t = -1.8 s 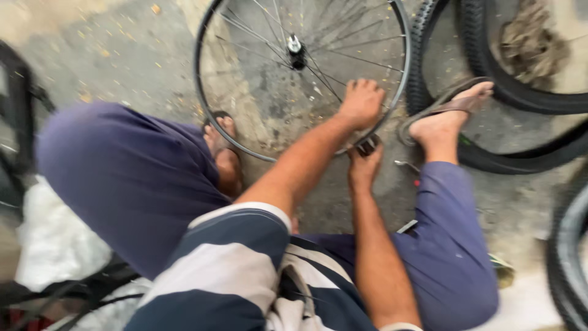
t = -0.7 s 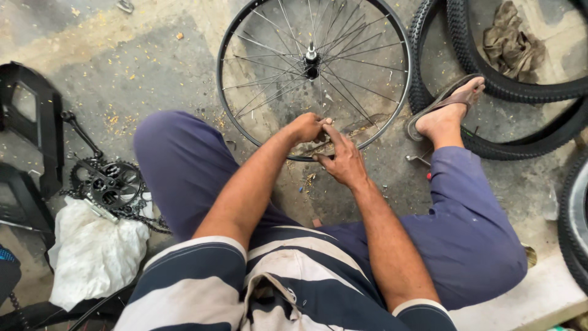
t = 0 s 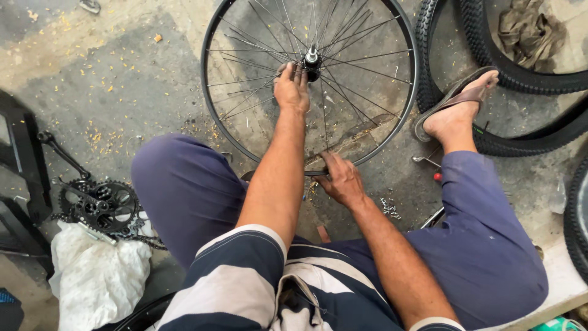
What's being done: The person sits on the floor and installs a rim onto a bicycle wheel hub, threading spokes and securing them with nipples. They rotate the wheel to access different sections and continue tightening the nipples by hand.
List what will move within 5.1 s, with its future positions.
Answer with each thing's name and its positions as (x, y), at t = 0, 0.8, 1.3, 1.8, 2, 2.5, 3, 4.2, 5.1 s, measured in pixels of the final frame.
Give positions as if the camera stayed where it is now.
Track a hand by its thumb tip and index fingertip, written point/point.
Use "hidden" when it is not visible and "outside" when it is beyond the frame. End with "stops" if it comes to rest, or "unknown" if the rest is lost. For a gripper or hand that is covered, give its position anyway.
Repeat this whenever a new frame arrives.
spoked bicycle wheel with black rim: (311, 64) (311, 64) (312, 65) (313, 68) (313, 69) (313, 66) (308, 68) (315, 80) (308, 74)
left hand: (287, 58)/(284, 58) (278, 88)/(272, 89) (278, 104)/(276, 95) (279, 96)/(277, 92) (285, 101)/(280, 97) (332, 129)/(332, 126) (333, 152)/(325, 153) (324, 160)/(325, 156) (322, 154)/(319, 155)
right hand: (316, 180)/(323, 152) (321, 176)/(329, 147) (325, 174)/(332, 146) (325, 178)/(331, 148) (324, 179)/(330, 149) (333, 174)/(344, 146) (454, 265)/(492, 241) (360, 221)/(393, 215) (365, 212)/(366, 203)

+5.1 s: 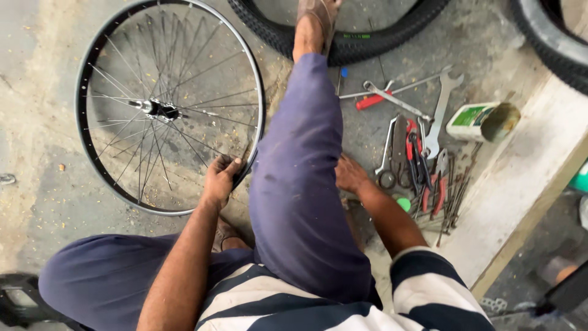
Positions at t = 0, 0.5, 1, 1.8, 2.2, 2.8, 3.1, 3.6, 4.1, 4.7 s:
spoked bicycle wheel with black rim: (168, 109) (170, 106) (186, 122) (188, 121) (190, 126) (188, 131) (187, 129) (183, 116) (178, 104) (177, 110)
handful of silver spoke nipples: hidden hidden hidden hidden (287, 151) (280, 135) (278, 138) stops
left hand: (239, 159)/(239, 162) (247, 152)/(246, 155) (258, 139)/(259, 142) (279, 121)/(282, 125) (284, 123)/(287, 126) (281, 122)/(286, 127) (280, 123)/(286, 129) (285, 127)/(289, 129) (282, 122)/(280, 128) (279, 125)/(276, 133)
right hand: (333, 173)/(331, 164) (339, 169)/(336, 160) (399, 163)/(399, 157) (312, 122)/(312, 112) (304, 127)/(308, 125) (298, 132)/(301, 124) (295, 134)/(297, 129) (292, 136)/(294, 131) (299, 125)/(296, 119) (298, 122)/(296, 122)

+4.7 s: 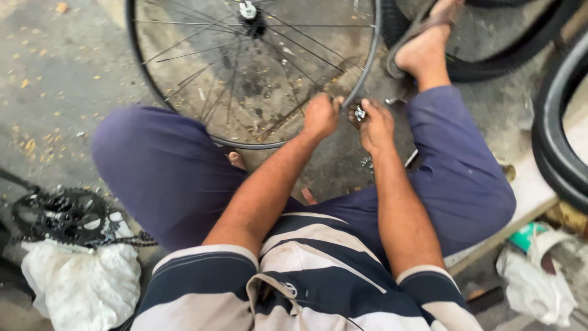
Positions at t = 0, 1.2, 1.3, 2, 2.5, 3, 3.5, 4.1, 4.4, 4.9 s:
spoked bicycle wheel with black rim: (254, 26) (247, 23) (247, 23) (251, 22) (250, 23) (272, 32) (272, 32) (254, 33) (256, 49) (258, 55)
handful of silver spoke nipples: (359, 113) (390, 111) (393, 112) (390, 133) (389, 144) (375, 128) (363, 128) (352, 123) hidden hidden
left hand: (342, 97)/(330, 102) (335, 100)/(328, 107) (336, 98)/(334, 103) (331, 100)/(332, 94) (331, 99)/(325, 100) (370, 109)/(368, 95) (344, 63)/(339, 64) (319, 102)/(314, 103) (325, 108)/(317, 107) (341, 97)/(332, 91)
right hand: (364, 103)/(360, 102) (448, 101)/(395, 95) (464, 109)/(400, 87) (459, 125)/(402, 95) (452, 127)/(395, 100) (428, 109)/(373, 91) (403, 113)/(359, 107) (351, 110)/(350, 108) (358, 108)/(353, 105) (362, 117)/(362, 114)

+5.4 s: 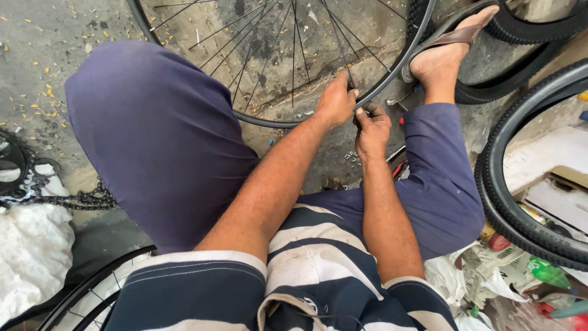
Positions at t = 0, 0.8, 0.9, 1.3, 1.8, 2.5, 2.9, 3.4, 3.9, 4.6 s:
spoked bicycle wheel with black rim: (280, 14) (281, 15) (280, 16) (280, 13) (280, 16) outside outside outside outside outside
handful of silver spoke nipples: hidden (364, 115) (364, 114) (366, 114) (365, 114) (359, 110) (351, 110) (342, 111) (341, 111) hidden
left hand: (356, 91)/(351, 85) (352, 92)/(345, 84) (352, 92)/(346, 85) (354, 92)/(349, 85) (353, 92)/(348, 85) (351, 92)/(340, 80) (348, 91)/(331, 78) (350, 91)/(339, 73) (349, 91)/(335, 74) (345, 90)/(331, 73)
right hand: (356, 109)/(360, 104) (351, 111)/(354, 107) (352, 110)/(354, 107) (355, 110)/(359, 106) (354, 108)/(357, 105) (346, 106)/(353, 101) (350, 104)/(352, 98) (334, 118)/(335, 104) (331, 118)/(334, 105) (333, 114)/(330, 107)

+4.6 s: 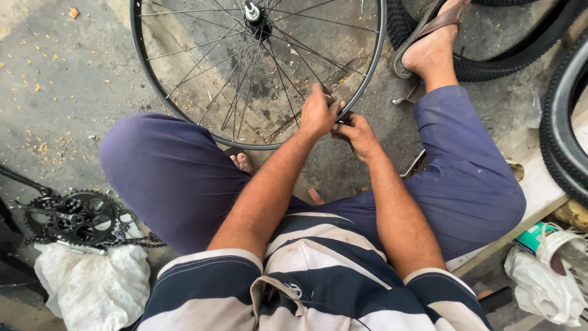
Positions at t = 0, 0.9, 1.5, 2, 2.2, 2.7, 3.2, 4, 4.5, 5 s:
spoked bicycle wheel with black rim: (259, 28) (263, 16) (263, 17) (265, 28) (262, 35) (267, 48) (269, 51) (268, 50) (261, 26) (260, 22)
left hand: (341, 102)/(325, 91) (288, 36)/(283, 33) (292, 92)/(272, 63) (332, 107)/(322, 104) (346, 96)/(338, 96) (351, 94)/(344, 93) (351, 94)/(344, 92) (351, 95)/(344, 93) (348, 99)/(333, 90) (342, 100)/(327, 95)
right hand: (336, 126)/(333, 121) (338, 107)/(340, 111) (336, 106)/(338, 111) (368, 110)/(368, 106) (375, 107)/(372, 106) (374, 106)/(375, 106) (366, 108)/(368, 102) (360, 109)/(364, 106) (351, 112)/(356, 107) (349, 108)/(352, 105)

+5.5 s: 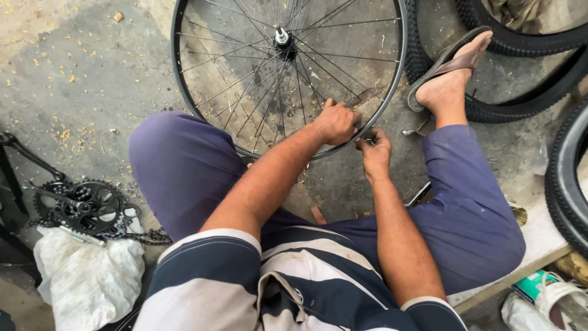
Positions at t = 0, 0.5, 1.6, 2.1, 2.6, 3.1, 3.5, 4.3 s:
spoked bicycle wheel with black rim: (288, 47) (289, 47) (290, 46) (289, 47) (286, 49) (284, 52) (288, 56) (292, 77)
left hand: (352, 131)/(352, 127) (358, 131)/(356, 128) (356, 128)/(353, 128) (358, 131)/(354, 128) (355, 133)/(353, 129) (336, 111)/(315, 97) (321, 141)/(316, 138) (354, 133)/(349, 130)
right hand: (356, 137)/(362, 135) (362, 135)/(365, 134) (371, 135)/(370, 133) (357, 143)/(356, 140) (354, 144)/(352, 141) (352, 144)/(350, 142) (354, 140)/(355, 136) (358, 148)/(360, 146)

